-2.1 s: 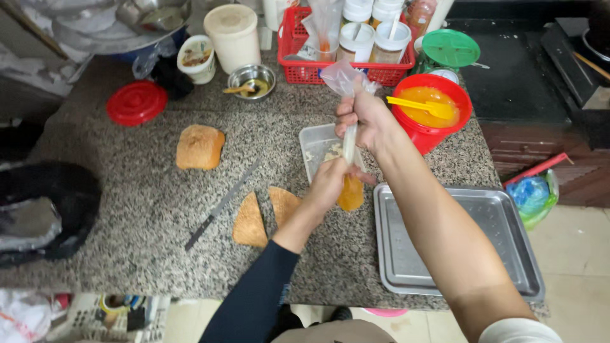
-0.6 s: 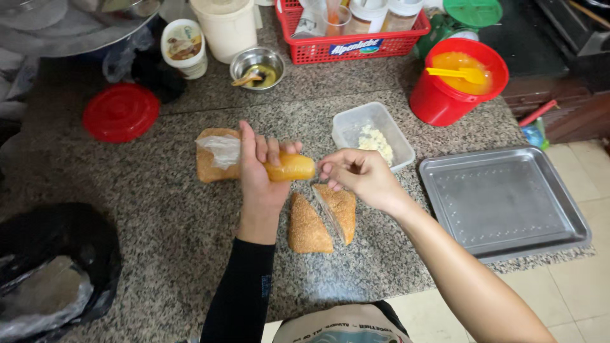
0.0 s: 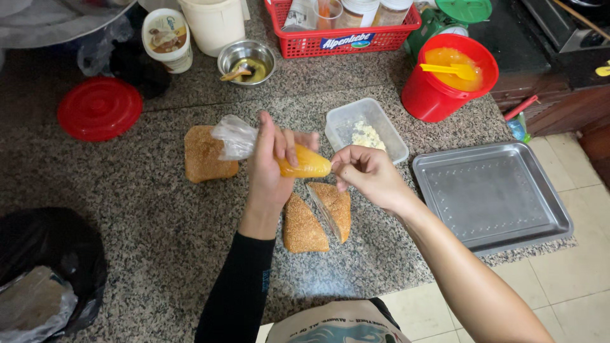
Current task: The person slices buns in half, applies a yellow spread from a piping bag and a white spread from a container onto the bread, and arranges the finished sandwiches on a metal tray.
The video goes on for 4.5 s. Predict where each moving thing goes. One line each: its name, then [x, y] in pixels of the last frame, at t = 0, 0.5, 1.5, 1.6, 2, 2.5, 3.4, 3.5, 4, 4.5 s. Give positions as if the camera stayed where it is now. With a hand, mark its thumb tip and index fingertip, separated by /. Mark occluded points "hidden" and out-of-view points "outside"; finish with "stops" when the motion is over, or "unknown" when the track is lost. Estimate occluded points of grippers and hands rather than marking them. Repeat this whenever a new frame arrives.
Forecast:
piping bag of yellow spread: [295, 162] [286, 172] [248, 210] [251, 210] [316, 191] [388, 181] [437, 133] [432, 138] [411, 148] [411, 162]
triangular sesame sandwich half: [334, 207] [334, 207] [329, 212] [333, 211] [403, 116] [459, 119] [444, 151] [448, 150] [451, 146] [460, 136]
left hand: [259, 116]/[278, 150] [231, 128]/[253, 158] [200, 182]/[225, 196] [199, 181]/[227, 193] [281, 151]/[310, 145] [382, 133]/[395, 134] [479, 91]/[463, 132] [480, 98]/[459, 141] [457, 119]/[444, 149] [441, 122]/[434, 159]
right hand: [338, 169]/[333, 169] [337, 174]/[341, 172] [321, 218]/[332, 192] [325, 213]/[332, 190] [424, 121]/[397, 100] [483, 131]/[451, 103] [443, 172]/[415, 143] [443, 174]/[416, 143] [448, 169]/[413, 142] [460, 158]/[421, 130]

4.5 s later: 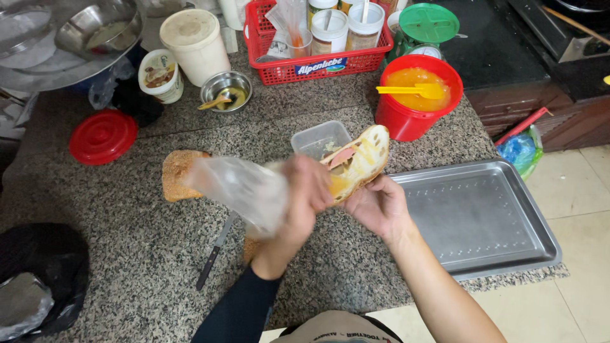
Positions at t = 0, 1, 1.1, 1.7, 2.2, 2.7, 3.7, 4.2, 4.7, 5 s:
piping bag of yellow spread: [272, 192] [240, 199] [274, 186] [168, 218] [158, 236] [153, 247] [124, 246] [199, 191] [152, 203] [142, 209]
triangular sesame sandwich half: [356, 164] [354, 159] [355, 162] [267, 182] [268, 199] [254, 236] stops
triangular sesame sandwich half: [251, 248] [251, 248] [251, 248] [251, 248] [251, 248] [244, 253] [225, 197] [255, 196] [252, 198] [245, 194]
left hand: [291, 156]/[308, 188] [249, 165]/[271, 198] [226, 155]/[254, 186] [108, 201]/[133, 208] [102, 219]/[124, 224] [94, 234]/[118, 238] [37, 242]/[76, 238] [141, 158]/[185, 177] [159, 166]/[198, 191] [151, 170]/[188, 197]
right hand: [372, 184]/[343, 155] [378, 173]/[351, 142] [379, 174]/[351, 143] [291, 174]/[279, 164] [277, 193]/[280, 174] [267, 244]/[220, 243] [240, 175]/[223, 178] [280, 192]/[248, 180] [273, 198]/[243, 183] [268, 194]/[237, 180]

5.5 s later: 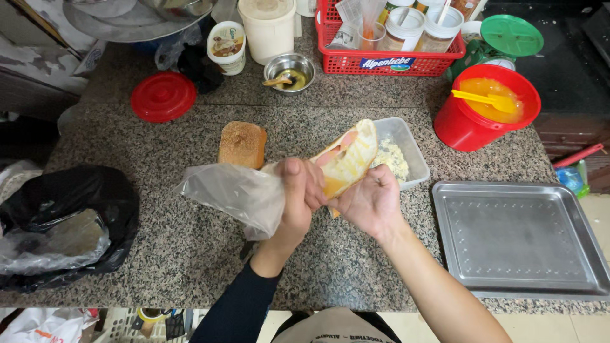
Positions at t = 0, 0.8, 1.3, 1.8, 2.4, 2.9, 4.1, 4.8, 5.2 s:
piping bag of yellow spread: [267, 193] [279, 181] [241, 197] [221, 211] [240, 189] [275, 175] [311, 129] stops
triangular sesame sandwich half: [335, 212] [335, 212] [335, 212] [335, 212] [335, 212] [335, 212] [325, 193] [343, 131] [375, 144]
triangular sesame sandwich half: [345, 160] [346, 161] [329, 166] [291, 226] [297, 232] stops
left hand: [279, 158]/[301, 184] [224, 165]/[255, 192] [175, 173]/[208, 175] [152, 202]/[173, 190] [173, 170]/[196, 174] [241, 133]/[263, 140] [272, 149]/[267, 134] [328, 183]/[302, 147] [401, 164]/[346, 130]
right hand: [371, 168]/[333, 149] [379, 164]/[338, 149] [359, 163]/[325, 155] [287, 212]/[290, 216] [281, 187]/[278, 181] [292, 172]/[290, 177] [321, 190]/[341, 172] [363, 141]/[339, 127] [403, 153]/[372, 147]

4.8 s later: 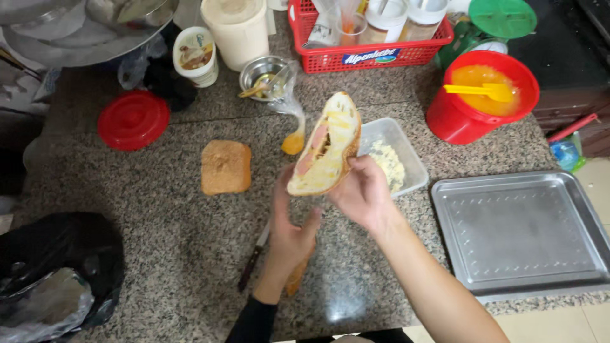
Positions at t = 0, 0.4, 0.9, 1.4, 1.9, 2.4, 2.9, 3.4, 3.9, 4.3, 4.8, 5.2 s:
triangular sesame sandwich half: [329, 148] [363, 160] [360, 148] [364, 130] [363, 122] [395, 161] [387, 172] [387, 169] [378, 149] [377, 157] [367, 166] [354, 170]
clear plastic container of shredded cheese: [391, 157] [391, 157] [391, 157] [380, 165] [378, 170] [388, 167] stops
left hand: [317, 208]/[285, 172] [394, 186]/[331, 152] [386, 165]/[320, 142] [379, 140]/[331, 111] [378, 137]/[337, 103] [409, 168]/[386, 131] [404, 172]/[380, 146] [402, 170]/[380, 147] [381, 162]/[361, 123] [372, 162]/[362, 127] [359, 165]/[360, 139] [344, 170]/[347, 149]
right hand: [351, 161]/[324, 145] [395, 171]/[362, 163] [414, 170]/[406, 161] [408, 173]/[414, 175] [397, 171]/[395, 168] [425, 160]/[410, 174] [427, 165]/[415, 178] [427, 164]/[415, 174] [422, 146]/[415, 145] [416, 140]/[401, 124] [409, 148]/[405, 143] [406, 180]/[395, 175]

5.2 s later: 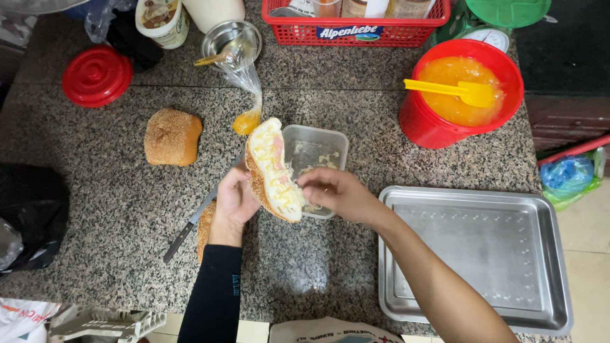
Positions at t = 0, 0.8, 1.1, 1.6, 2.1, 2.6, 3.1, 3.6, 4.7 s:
triangular sesame sandwich half: [272, 171] [291, 189] [291, 188] [293, 189] [289, 183] [287, 185] [284, 185] [284, 183] [248, 186]
left hand: [248, 173]/[266, 148] [264, 193]/[285, 155] [263, 193]/[282, 154] [264, 193]/[286, 158] [260, 190]/[284, 162] [261, 193]/[285, 170] [260, 204]/[281, 170] [258, 210]/[282, 178] [201, 204]/[224, 182]
right hand: [305, 195]/[299, 187] [290, 169]/[296, 157] [289, 180]/[290, 172] [290, 188]/[309, 148] [290, 202]/[316, 142] [321, 197]/[328, 159] [317, 213]/[316, 211] [318, 253]/[337, 238] [305, 244]/[305, 237]

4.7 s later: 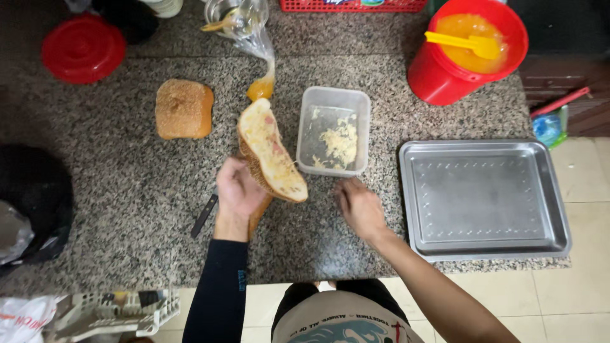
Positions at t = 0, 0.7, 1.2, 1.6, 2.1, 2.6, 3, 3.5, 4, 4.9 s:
triangular sesame sandwich half: [269, 152] [319, 132] [428, 139] [440, 165] [430, 168] [428, 166] [444, 154] stops
triangular sesame sandwich half: [257, 215] [257, 215] [257, 215] [257, 215] [257, 215] [257, 215] [257, 215] [248, 192] [226, 191] [350, 107]
left hand: [243, 159]/[261, 138] [302, 147]/[310, 120] [446, 156]/[422, 123] [450, 177]/[438, 164] [435, 163]/[432, 165] [432, 166]/[427, 166] [327, 203]/[328, 196] [250, 224]/[254, 219] [238, 213]/[199, 213] [353, 128]/[337, 78]
right hand: [341, 193]/[339, 187] [391, 155]/[386, 141] [482, 150]/[470, 137] [482, 161]/[475, 153] [466, 157]/[463, 151] [472, 154]/[478, 152] [430, 126]/[423, 122] [247, 175]/[251, 151] [250, 178]/[242, 145] [400, 138]/[396, 130]

